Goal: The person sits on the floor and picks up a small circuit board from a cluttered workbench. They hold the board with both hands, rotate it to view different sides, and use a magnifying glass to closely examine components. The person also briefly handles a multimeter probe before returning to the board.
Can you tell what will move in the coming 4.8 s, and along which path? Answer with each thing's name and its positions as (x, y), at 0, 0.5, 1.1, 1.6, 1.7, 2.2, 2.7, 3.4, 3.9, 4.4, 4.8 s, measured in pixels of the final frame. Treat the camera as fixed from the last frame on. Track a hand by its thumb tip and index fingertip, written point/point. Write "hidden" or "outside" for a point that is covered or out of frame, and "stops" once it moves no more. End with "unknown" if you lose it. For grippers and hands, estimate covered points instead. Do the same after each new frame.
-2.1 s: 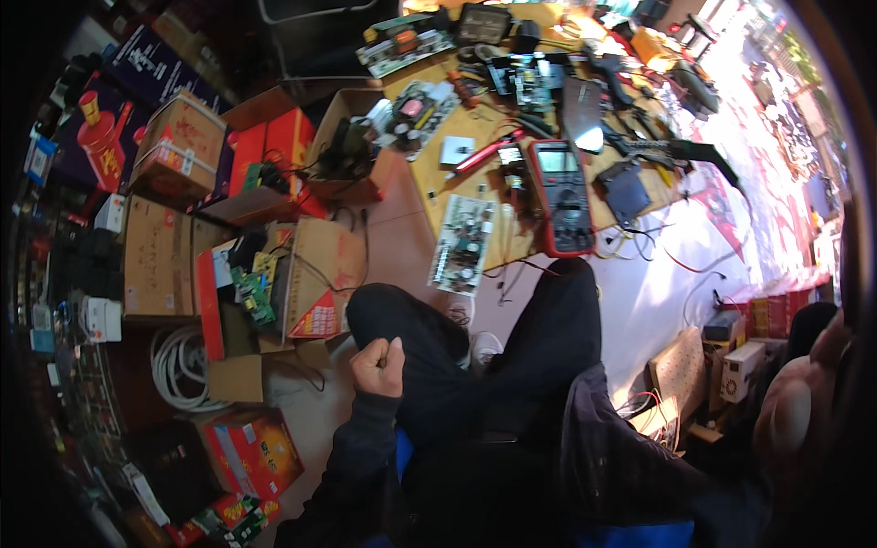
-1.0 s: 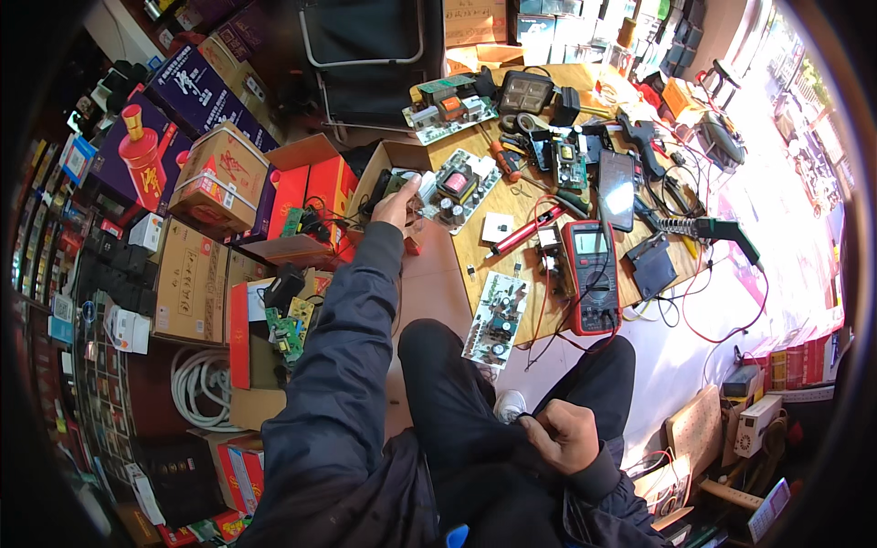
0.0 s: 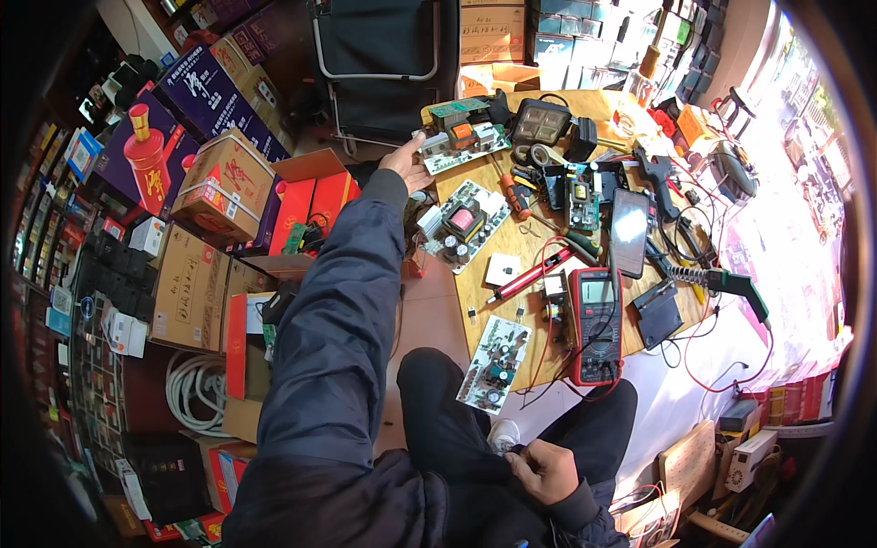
white circuit board with orange transformer: (463, 142) (461, 140) (396, 188) (368, 343) (379, 366) (412, 438) (409, 442) (414, 438) stops
left hand: (424, 135)/(425, 152) (423, 134)/(426, 142) (333, 201)/(337, 193) (302, 338)/(306, 316) (308, 356)/(313, 335) (340, 412)/(345, 395) (351, 420)/(352, 409) (363, 420)/(365, 410) stops
right hand: (511, 460)/(529, 465) (512, 459)/(530, 465) (503, 476)/(520, 478) (501, 468)/(515, 472) (504, 460)/(516, 464) (483, 451)/(475, 422) (470, 450)/(463, 439) (465, 446)/(460, 440) stops

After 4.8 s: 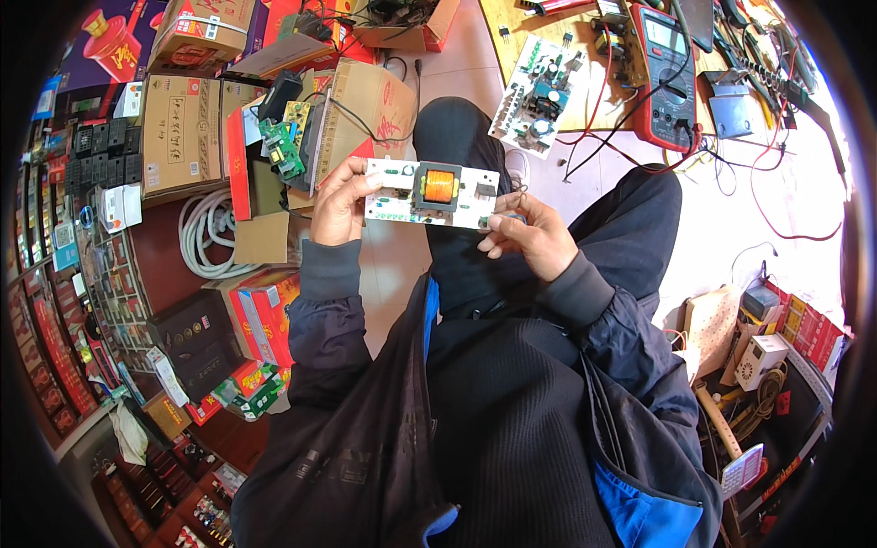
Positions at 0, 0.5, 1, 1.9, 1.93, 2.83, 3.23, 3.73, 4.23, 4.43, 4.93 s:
white circuit board with orange transformer: (434, 192) (435, 192) (435, 195) (434, 199) (435, 197) (414, 145) (394, 122) (398, 144) (399, 146) (400, 146) (407, 146)
left hand: (370, 179)/(376, 169) (371, 178)/(377, 168) (371, 181)/(378, 169) (364, 152)/(387, 143) (359, 153)/(386, 141) (397, 177)/(405, 141) (368, 148)/(385, 120) (367, 158)/(388, 146) (369, 162)/(388, 145) (372, 162)/(391, 142) (371, 153)/(396, 139)
right hand: (496, 218)/(493, 214) (496, 219)/(492, 215) (496, 221)/(491, 216) (494, 213)/(488, 217) (494, 210)/(487, 214) (467, 194)/(455, 186) (462, 189)/(449, 179) (447, 188)/(439, 185) stops

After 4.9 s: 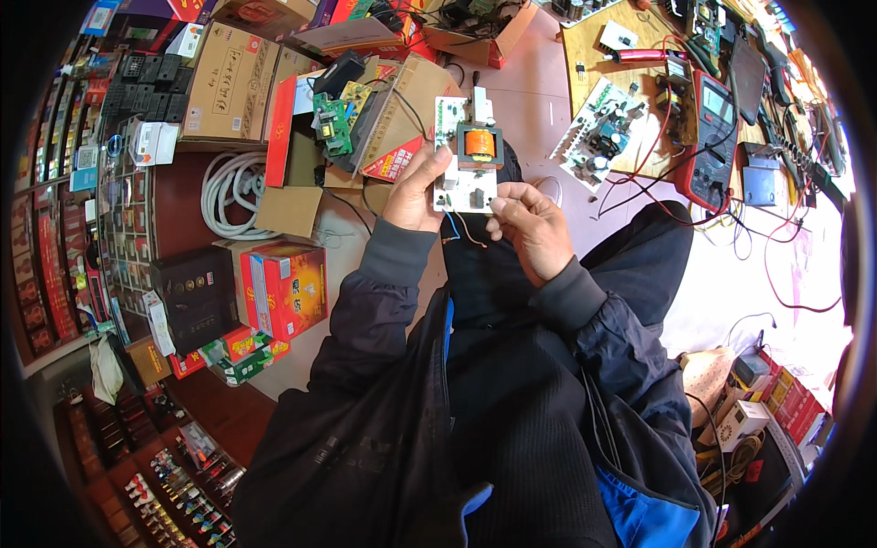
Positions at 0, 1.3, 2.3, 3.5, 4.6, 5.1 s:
white circuit board with orange transformer: (470, 151) (472, 153) (471, 153) (434, 176) (425, 164) (428, 176)
left hand: (437, 149)/(460, 142) (425, 144)/(455, 142) (433, 191)/(449, 157) (410, 185)/(427, 170) (431, 189)/(444, 166) (465, 223)/(464, 190)
right hand: (501, 202)/(493, 195) (501, 208)/(495, 201) (497, 210)/(494, 202) (497, 203)/(481, 199) (479, 183)/(468, 187) (509, 177)/(489, 178)

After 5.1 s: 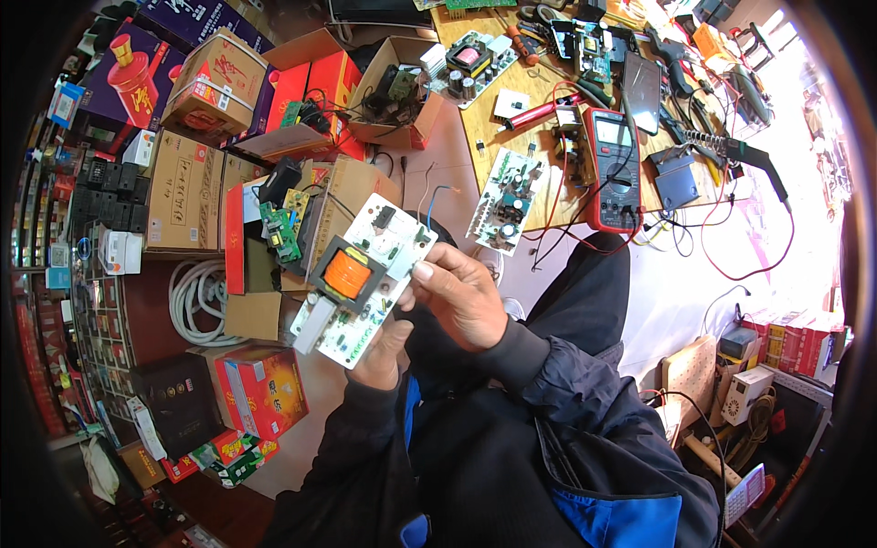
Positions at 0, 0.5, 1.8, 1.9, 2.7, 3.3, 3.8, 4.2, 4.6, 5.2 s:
white circuit board with orange transformer: (360, 279) (393, 310) (411, 245) (412, 245) (416, 244) (409, 269) (406, 325) stops
red desoldering pump: (539, 112) (539, 112) (533, 76) (532, 77) (528, 89) (528, 89) hidden hidden hidden hidden
left hand: (399, 313)/(394, 284) (365, 301)/(381, 278) (378, 242)/(395, 226) (378, 242)/(395, 227) (385, 238)/(399, 226) (384, 261)/(392, 243) (384, 319)/(390, 300) stops
right hand: (427, 266)/(412, 271) (428, 285)/(417, 283) (523, 73)/(523, 69) (522, 75)/(520, 70) (507, 132)/(510, 128) (500, 227)/(502, 222) (452, 289)/(442, 287) stops

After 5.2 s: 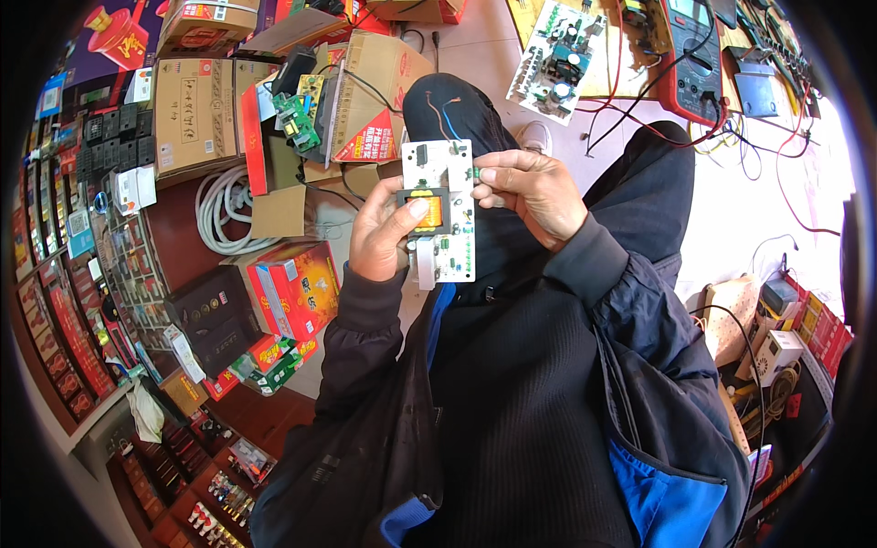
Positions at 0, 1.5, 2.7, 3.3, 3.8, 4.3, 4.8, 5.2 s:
white circuit board with orange transformer: (437, 211) (437, 211) (442, 211) (444, 211) (443, 210) (441, 215) (458, 214) (465, 216)
left hand: (412, 202)/(420, 181) (413, 204)/(420, 183) (415, 205)/(422, 182) (414, 204)/(424, 182) (412, 206)/(425, 178) (413, 212)/(423, 184) (426, 206)/(446, 185) (437, 208)/(452, 187)
right hand: (494, 168)/(478, 166) (492, 169)/(478, 167) (489, 165)/(485, 165) (492, 168)/(484, 174) (495, 167)/(485, 173) (494, 171)/(483, 176) (507, 169)/(498, 177) (520, 175)/(509, 180)

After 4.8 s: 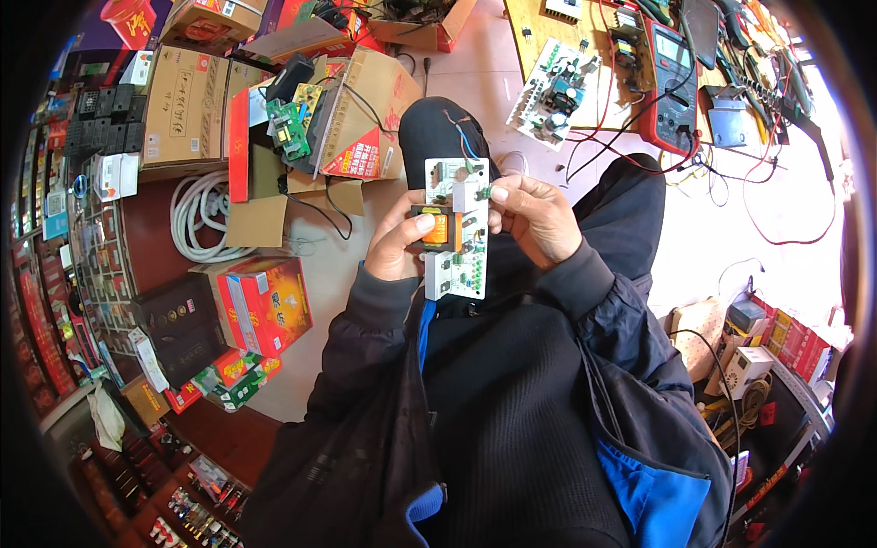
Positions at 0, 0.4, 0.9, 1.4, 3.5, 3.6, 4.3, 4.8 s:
white circuit board with orange transformer: (452, 227) (459, 230) (460, 227) (465, 227) stops
left hand: (424, 217)/(441, 200) (435, 219)/(447, 202) (439, 217)/(447, 200) (446, 223)/(452, 200) (452, 205)/(468, 196) (452, 205)/(468, 196) (454, 205)/(461, 195) (457, 205)/(460, 196)
right hand: (501, 188)/(491, 195) (512, 194)/(501, 199) (511, 193)/(501, 198) (510, 194)/(503, 200) (514, 201)/(505, 182) stops

